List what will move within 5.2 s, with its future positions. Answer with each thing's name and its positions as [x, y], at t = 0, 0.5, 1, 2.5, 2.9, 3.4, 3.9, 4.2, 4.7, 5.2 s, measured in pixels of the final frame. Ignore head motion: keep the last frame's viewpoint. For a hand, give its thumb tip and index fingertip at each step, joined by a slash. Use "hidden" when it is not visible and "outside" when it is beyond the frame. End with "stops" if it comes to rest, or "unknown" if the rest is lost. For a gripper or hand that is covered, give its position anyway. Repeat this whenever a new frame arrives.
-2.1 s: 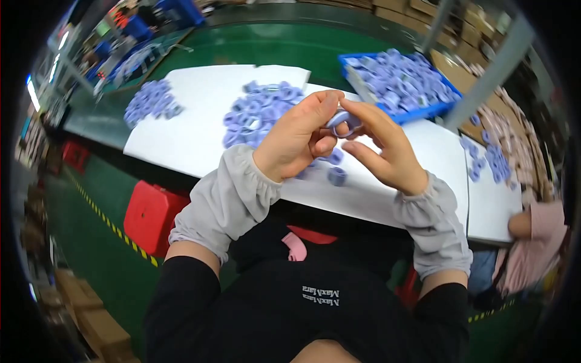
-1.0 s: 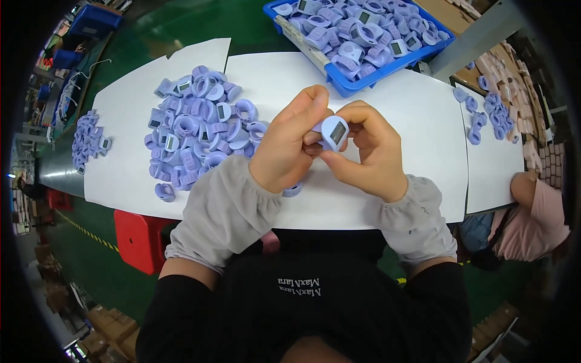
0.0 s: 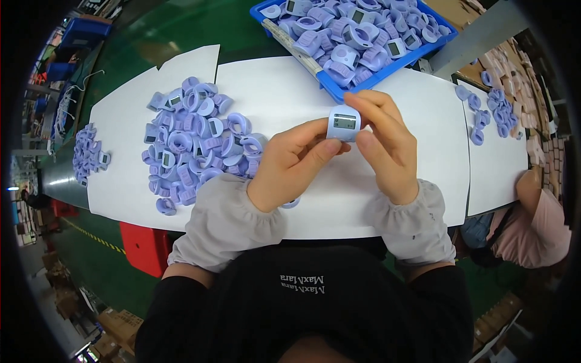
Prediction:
lavender ring-shaped digital counter: [343, 123] [342, 122] [344, 120] [336, 109] [336, 115] [342, 123] [344, 122] [347, 122] [350, 123] [351, 119]
left hand: [336, 144]/[345, 124] [330, 141]/[340, 120] [332, 136]/[345, 120] [332, 122]/[341, 107] [325, 125]/[320, 103] [334, 144]/[341, 122] [335, 143]/[340, 116] [336, 145]/[343, 120] [339, 146]/[344, 120] [342, 143]/[347, 121]
right hand: [363, 128]/[352, 92] [352, 148]/[342, 101] [349, 140]/[341, 103] [346, 136]/[342, 93] [346, 141]/[349, 118] [344, 147]/[340, 100] [348, 146]/[342, 102] [350, 144]/[344, 105] [354, 142]/[345, 106] [352, 137]/[349, 103]

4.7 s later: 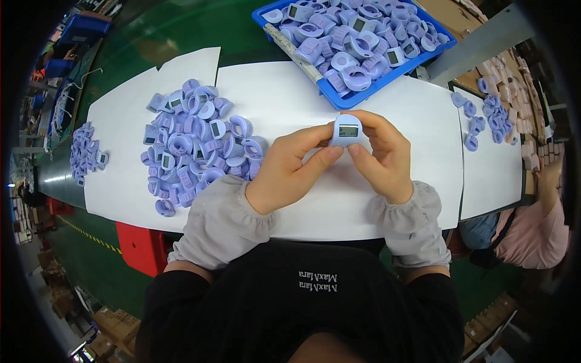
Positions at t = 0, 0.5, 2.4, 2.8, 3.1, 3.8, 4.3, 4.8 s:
lavender ring-shaped digital counter: [348, 131] [349, 127] [339, 123] [337, 123] [337, 124] [340, 124] [341, 124] [465, 113]
left hand: [337, 154]/[342, 128] [340, 151]/[345, 128] [319, 117]/[329, 114] [326, 140]/[341, 126] [327, 143]/[340, 126] [328, 145]/[339, 130] [329, 137]/[345, 130] [248, 141]/[241, 134]
right hand: [351, 150]/[343, 114] [349, 145]/[347, 111] [330, 148]/[335, 95] [340, 144]/[338, 98] [339, 146]/[337, 100] [343, 145]/[339, 107] [335, 145]/[339, 106] [454, 117]/[469, 107]

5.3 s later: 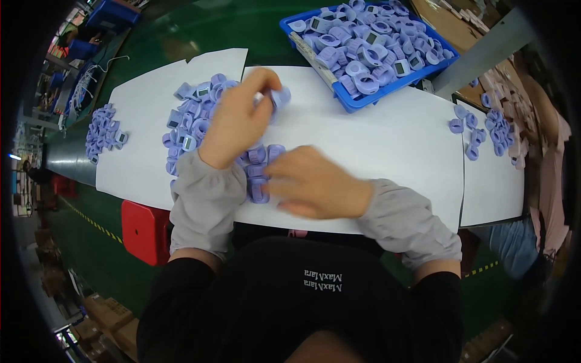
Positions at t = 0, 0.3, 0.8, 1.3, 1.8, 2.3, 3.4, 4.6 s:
lavender ring-shaped digital counter: [278, 97] [267, 41] [348, 115] [358, 110] [361, 116] [359, 115] [360, 117] [467, 114]
left hand: [270, 100]/[283, 86] [259, 41]/[264, 23] [341, 117]/[349, 105] [348, 138]/[351, 119] [350, 134]/[363, 125] [349, 133]/[362, 122] [350, 130]/[363, 125] [318, 140]/[312, 130]
right hand: [288, 203]/[271, 191] [269, 181]/[262, 176] [343, 135]/[352, 101] [370, 126]/[367, 100] [363, 132]/[366, 94] [363, 134]/[362, 99] [361, 136]/[358, 106] [464, 101]/[478, 93]

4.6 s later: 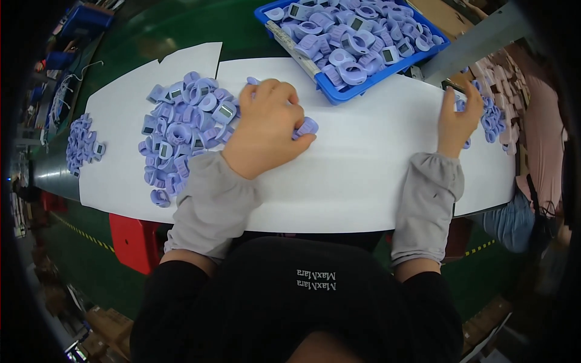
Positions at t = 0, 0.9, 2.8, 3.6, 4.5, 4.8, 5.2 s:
lavender ring-shaped digital counter: [460, 103] [463, 119] stops
lavender ring-shaped digital counter: [306, 128] [346, 111] [351, 115] stops
left hand: [302, 137]/[295, 127] [340, 130]/[341, 118] [337, 132]/[350, 117] stops
right hand: [456, 90]/[472, 82] [350, 124]/[340, 112] [351, 135]/[350, 96] stops

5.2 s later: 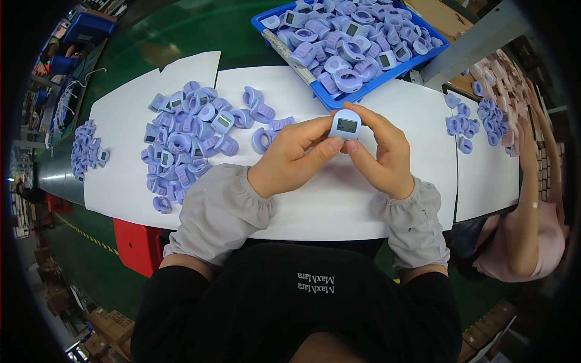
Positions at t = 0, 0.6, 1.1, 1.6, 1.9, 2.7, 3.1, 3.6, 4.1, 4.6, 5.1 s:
lavender ring-shaped digital counter: [346, 125] [345, 125] [345, 124] [344, 124] [346, 124] [347, 125] [406, 90] [470, 135] stops
lavender ring-shaped digital counter: [281, 123] [281, 123] [281, 123] [281, 123] [281, 123] [281, 123] [281, 123] [319, 114] [347, 128] stops
left hand: [336, 142]/[350, 127] [334, 142]/[347, 127] [335, 141]/[346, 125] [333, 140]/[346, 127] [334, 141]/[346, 127] [334, 135]/[352, 128] [284, 110]/[288, 96] [317, 135]/[311, 127] [336, 144]/[340, 136] [335, 138]/[348, 127] [337, 145]/[345, 133]
right hand: [350, 144]/[346, 104] [349, 142]/[347, 107] [348, 142]/[346, 107] [346, 146]/[345, 105] [347, 147]/[346, 103] [344, 144]/[347, 106] [403, 107]/[413, 87] [378, 122]/[378, 99] [353, 138]/[340, 120] [345, 144]/[344, 106] [345, 147]/[344, 110]

